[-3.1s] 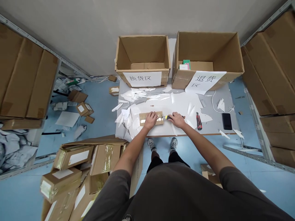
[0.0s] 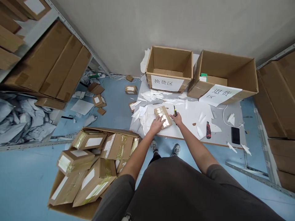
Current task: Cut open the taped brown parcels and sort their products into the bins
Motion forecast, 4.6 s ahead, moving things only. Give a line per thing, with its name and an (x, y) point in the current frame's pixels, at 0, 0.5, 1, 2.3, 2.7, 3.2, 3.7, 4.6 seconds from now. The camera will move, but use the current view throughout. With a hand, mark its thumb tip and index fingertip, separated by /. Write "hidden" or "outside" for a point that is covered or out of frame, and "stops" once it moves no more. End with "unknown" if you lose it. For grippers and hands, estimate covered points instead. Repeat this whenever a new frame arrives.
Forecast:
yellow and black utility knife: hidden (180, 123) (179, 121) (183, 126) (180, 122) (180, 120) (179, 119) (198, 126)
left hand: (160, 125)/(164, 121) (167, 124)/(170, 118) (167, 124)/(169, 117) (168, 118)/(170, 114) stops

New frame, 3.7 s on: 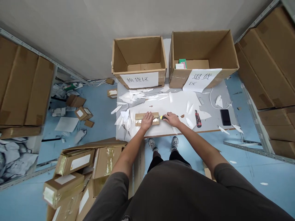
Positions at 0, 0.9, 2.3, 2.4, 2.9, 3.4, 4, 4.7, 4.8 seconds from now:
small taped cardboard box: (147, 119) (148, 119) (151, 121) (151, 124) (151, 120) (152, 120) (150, 119) (144, 117) (142, 119)
yellow and black utility knife: (164, 117) (186, 118) stops
white foam wrapping sheet: hidden hidden (147, 125) (147, 125) (148, 125) (151, 123) (149, 123) (143, 122) (139, 120)
left hand: (153, 118)/(154, 115) (154, 118)/(154, 114) (152, 130)/(148, 124) (154, 137)/(149, 125) (152, 134)/(151, 134) (153, 134)/(152, 134) (148, 135)/(148, 133) (141, 131)/(141, 128) (139, 132)/(139, 128)
right hand: (164, 119)/(163, 117) (188, 115)/(184, 117) (158, 118)/(158, 116) (157, 119)/(156, 118) (150, 124)/(147, 120) unknown

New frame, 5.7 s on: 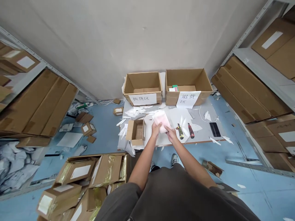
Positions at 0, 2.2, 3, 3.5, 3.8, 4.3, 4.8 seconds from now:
white foam wrapping sheet: (161, 121) (167, 127) (170, 125) (172, 127) (170, 131) stops
pink product packet: (161, 120) (156, 128) (157, 126) (161, 130) (161, 131) (161, 130) (160, 129)
left hand: (162, 122)/(160, 120) (156, 128)/(155, 125) (160, 131)/(160, 127) (158, 133)/(157, 130) (154, 131)/(155, 131) (159, 136)/(158, 131) (159, 132)/(157, 128)
right hand: (165, 126)/(167, 123) (179, 123)/(179, 125) unknown

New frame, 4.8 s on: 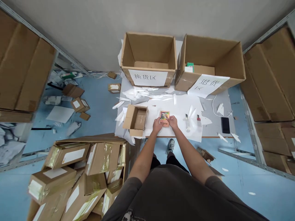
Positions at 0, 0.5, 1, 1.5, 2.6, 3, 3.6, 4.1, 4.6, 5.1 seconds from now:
white foam wrapping sheet: (181, 125) (181, 125) (181, 125) (181, 125) (181, 125) (181, 125) (181, 125) (181, 125) (175, 125) (175, 124)
pink product packet: (165, 118) (169, 106) (169, 100) (170, 101) (161, 85) (155, 51) (150, 67) (150, 67) hidden hidden
left hand: (163, 123)/(160, 117) (166, 115)/(163, 106) (168, 112)/(162, 98) (176, 117)/(171, 103) (151, 104)/(155, 88) (146, 63)/(149, 44) (144, 64)/(143, 46) (158, 106)/(159, 94) (161, 130)/(159, 121) (161, 130)/(163, 125)
right hand: (166, 118)/(170, 119) (178, 111)/(180, 109) (179, 112)/(180, 104) (181, 114)/(186, 102) (158, 105)/(161, 83) (154, 64)/(154, 39) (164, 62)/(167, 43) (181, 110)/(186, 97) (183, 136)/(184, 130) (184, 130)/(182, 130)

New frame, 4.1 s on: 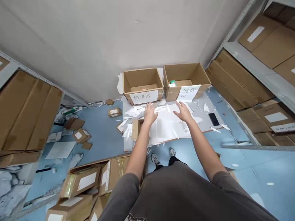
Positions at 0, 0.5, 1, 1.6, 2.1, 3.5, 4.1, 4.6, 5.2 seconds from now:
small taped cardboard box: (141, 131) (141, 131) (141, 131) (143, 133) (148, 131) (247, 149) hidden hidden hidden
white foam wrapping sheet: (169, 128) (174, 128) (173, 127) (145, 124) (144, 133) (261, 154) hidden hidden hidden
left hand: (156, 113)/(155, 104) (163, 135)/(160, 128) (163, 134)/(165, 130) (142, 137)/(139, 126) (142, 144)/(142, 135) (248, 156)/(250, 156) (241, 145)/(245, 137) (167, 156)/(160, 146) outside
right hand: (174, 111)/(174, 101) (184, 135)/(183, 130) (183, 130)/(181, 131) (150, 123)/(148, 124) unknown

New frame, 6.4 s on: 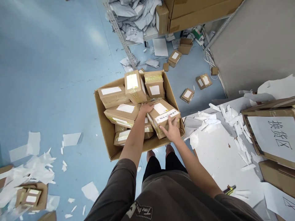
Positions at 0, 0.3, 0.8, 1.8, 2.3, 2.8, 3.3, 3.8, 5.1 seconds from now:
larger brown parcel with white labels and handwriting: (164, 117) (165, 119) (157, 123) (164, 115) (237, 147) (235, 164) (230, 163) stops
right hand: (160, 127)/(170, 115) (162, 136)/(173, 121) (162, 137)/(168, 125) (169, 134)/(181, 122) (226, 172)/(263, 175) (226, 180)/(247, 186) (225, 181)/(242, 185) (218, 171)/(231, 171) (221, 175)/(238, 173)

